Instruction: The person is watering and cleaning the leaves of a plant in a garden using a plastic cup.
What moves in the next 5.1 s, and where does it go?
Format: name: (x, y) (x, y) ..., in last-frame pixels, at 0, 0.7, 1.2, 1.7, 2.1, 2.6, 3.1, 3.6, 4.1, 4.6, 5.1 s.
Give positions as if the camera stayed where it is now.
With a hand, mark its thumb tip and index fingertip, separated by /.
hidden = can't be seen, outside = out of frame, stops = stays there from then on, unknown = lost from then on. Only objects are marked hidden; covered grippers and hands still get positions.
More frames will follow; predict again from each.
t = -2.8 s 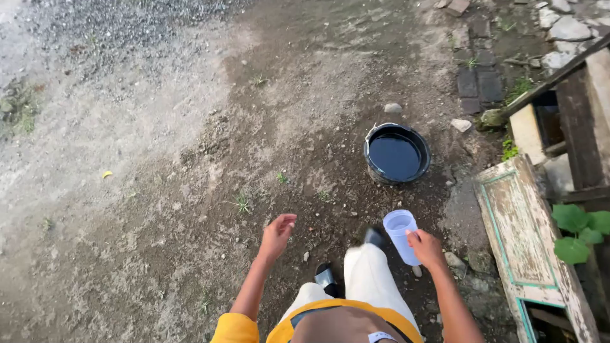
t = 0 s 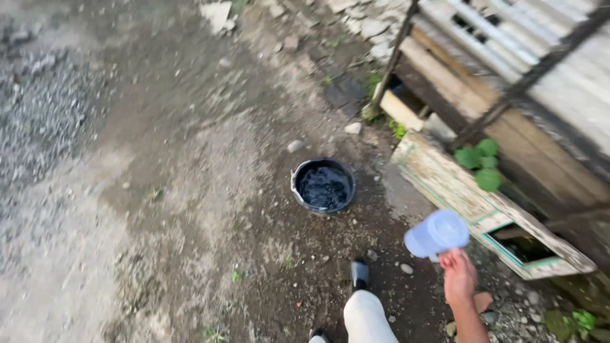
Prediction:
translucent blue plastic cup with handle: (437, 235) outside outside outside hidden hidden hidden hidden hidden hidden hidden
right hand: (457, 252)/(455, 260) outside outside unknown

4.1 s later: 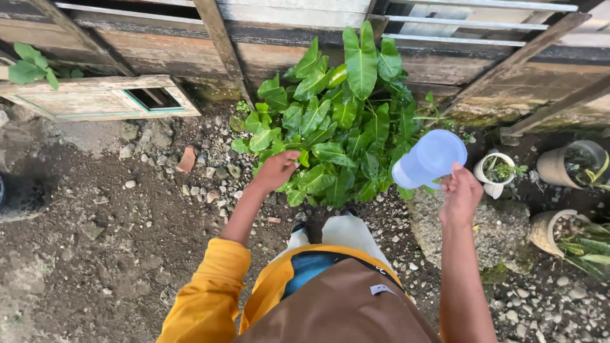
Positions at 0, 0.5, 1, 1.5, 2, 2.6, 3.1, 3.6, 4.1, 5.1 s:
translucent blue plastic cup with handle: (429, 160) (424, 104) (422, 56) (401, 25) (398, 19) (393, 16) (393, 35) (402, 32) (399, 30) (406, 35)
left hand: (294, 163)/(299, 152) (344, 111)/(346, 97) (361, 61)/(354, 42) (361, 52)/(368, 42) (361, 55)/(365, 36) (415, 32)/(413, 0) (421, 109)/(443, 80) (355, 66)/(360, 46) (361, 60)/(365, 28) (349, 59)/(351, 55)
right hand: (457, 165)/(456, 175) (433, 112)/(441, 121) (428, 60)/(442, 72) (400, 26)/(419, 39) (395, 18)/(416, 30) (394, 25)/(410, 26) (392, 28)/(410, 44) (403, 27)/(420, 41) (399, 26)/(419, 40) (410, 30)/(425, 45)

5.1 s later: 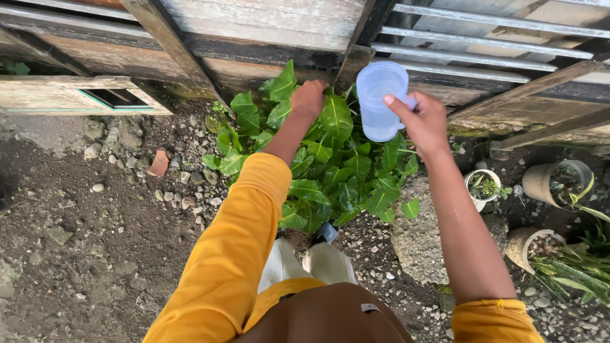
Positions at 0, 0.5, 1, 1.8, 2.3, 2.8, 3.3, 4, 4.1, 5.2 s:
translucent blue plastic cup with handle: (382, 100) (419, 123) (414, 109) (405, 120) (396, 149) (364, 120) (355, 95) (366, 137) (364, 138) (347, 95)
left hand: (323, 96)/(326, 91) (292, 113)/(296, 111) (290, 116)/(297, 112) (293, 118)/(305, 105) (293, 126)/(292, 108) (331, 108)/(335, 102) (311, 90)/(316, 71) (226, 121)/(228, 110) (225, 122)/(226, 111) (226, 138)/(230, 126)
right hand: (387, 96)/(403, 114) (424, 118)/(439, 137) (409, 104)/(430, 119) (414, 118)/(421, 134) (401, 149)/(415, 165) (363, 118)/(387, 132) (360, 91)/(374, 105) (369, 132)/(383, 146) (368, 132)/(383, 147) (353, 81)/(361, 92)

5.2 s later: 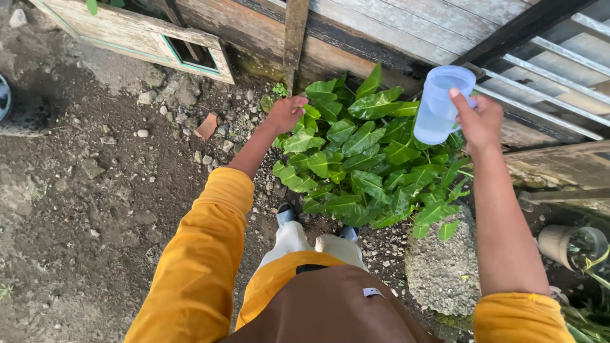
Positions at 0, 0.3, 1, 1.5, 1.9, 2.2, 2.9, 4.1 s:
translucent blue plastic cup with handle: (442, 104) (438, 136) (427, 157) (421, 141) (442, 173) (465, 191) (494, 193) (509, 154)
left hand: (299, 113)/(306, 102) (314, 112)/(319, 104) (344, 119)/(350, 111) (339, 125)/(345, 117) (338, 130)/(344, 122) (362, 132)/(369, 123) (400, 119)/(414, 114) (352, 143)/(353, 145)
right hand: (455, 92)/(458, 106) (447, 129)/(453, 145) (423, 153)/(444, 170) (422, 139)/(440, 157) (446, 173)/(457, 192) (468, 190)/(479, 209) (496, 198)/(508, 217) (509, 158)/(519, 176)

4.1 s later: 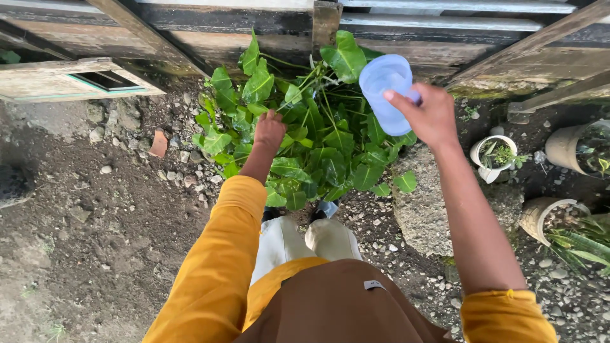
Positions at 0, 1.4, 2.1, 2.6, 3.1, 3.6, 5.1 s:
translucent blue plastic cup with handle: (388, 93) (435, 130) (438, 132) (437, 113) (419, 133) (375, 144) (377, 183)
left hand: (275, 129)/(280, 130) (276, 129)/(284, 126) (274, 133)/(282, 124) (275, 131)/(287, 123) (301, 109)/(320, 85) (276, 142)/(287, 119) (253, 168)/(257, 147)
right hand: (388, 97)/(409, 112) (431, 129)/(450, 146) (430, 127)/(452, 139) (438, 106)/(459, 127) (419, 133)/(434, 142) (369, 144)/(392, 155) (375, 184)/(394, 199)

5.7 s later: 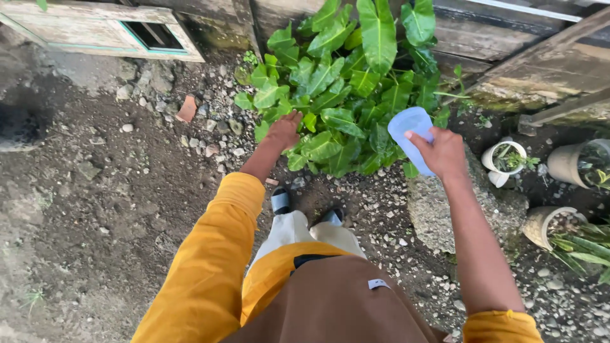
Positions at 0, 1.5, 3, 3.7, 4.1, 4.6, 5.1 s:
translucent blue plastic cup with handle: (414, 139) (316, 100) (422, 167) (429, 115) (422, 157) (408, 178) (388, 135)
left hand: (297, 136)/(299, 112) (295, 99)/(287, 98) (313, 114)/(307, 85) (318, 157)/(322, 144) (318, 167)/(323, 155) (328, 166)/(322, 153) (296, 143)/(293, 133)
right hand: (407, 135)/(428, 149) (312, 109)/(334, 118) (418, 166)/(432, 185) (427, 116)/(442, 133) (422, 160)/(434, 178) (408, 181)/(420, 199) (384, 135)/(403, 149)

